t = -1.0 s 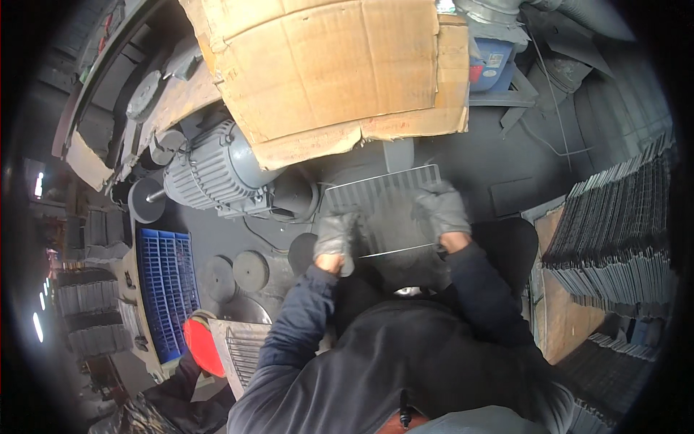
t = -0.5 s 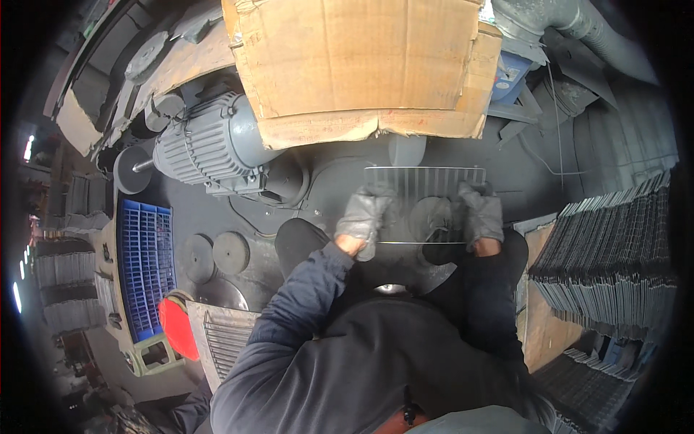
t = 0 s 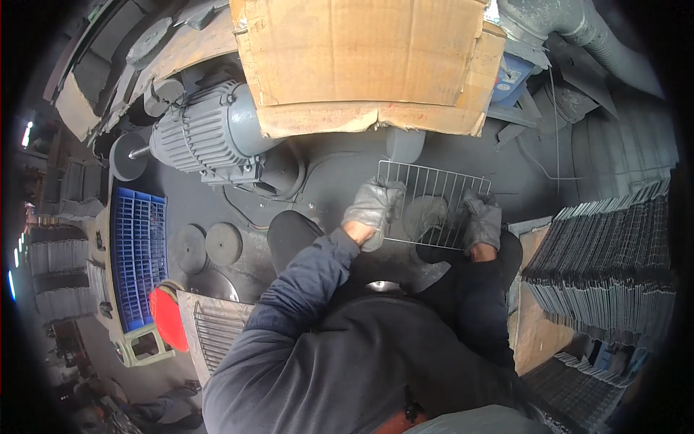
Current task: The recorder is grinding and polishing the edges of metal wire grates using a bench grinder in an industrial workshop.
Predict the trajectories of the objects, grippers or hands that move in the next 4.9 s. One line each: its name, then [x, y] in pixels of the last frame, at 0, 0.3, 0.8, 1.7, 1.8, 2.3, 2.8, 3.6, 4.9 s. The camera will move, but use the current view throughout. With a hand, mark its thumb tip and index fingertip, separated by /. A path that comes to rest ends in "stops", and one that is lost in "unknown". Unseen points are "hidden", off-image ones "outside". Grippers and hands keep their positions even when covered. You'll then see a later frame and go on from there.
metal wire grate: [432, 205] [368, 202] [405, 202] [365, 204] [376, 200] [382, 193] [460, 217] [439, 259] [434, 253]
left hand: [399, 190]/[397, 190] [342, 190]/[337, 194] [371, 191]/[366, 189] [333, 209]/[333, 213] [342, 208]/[341, 211] [352, 198]/[356, 204] [422, 211]/[428, 209] [386, 260]/[388, 251] [383, 250]/[376, 256]
right hand: [466, 189]/[465, 192] [409, 180]/[409, 180] [441, 182]/[441, 187] [402, 179]/[403, 179] [418, 181]/[414, 177] [424, 197]/[423, 191] [500, 227]/[502, 213] [486, 279]/[481, 261] [491, 266]/[479, 261]

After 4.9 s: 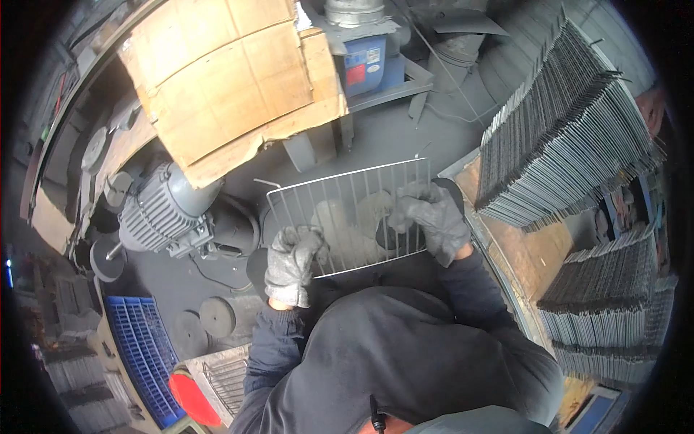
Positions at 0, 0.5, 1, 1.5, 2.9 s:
metal wire grate: [352, 217] [335, 222] [328, 206] [313, 209] hidden
left hand: [314, 237]/[309, 244] [302, 234]/[309, 237] [298, 225]/[300, 223] [287, 232]/[286, 230] [350, 237]/[347, 227]
right hand: [404, 200]/[398, 205] [377, 195]/[371, 200] [356, 179]/[354, 179] [344, 184]/[338, 178] unknown

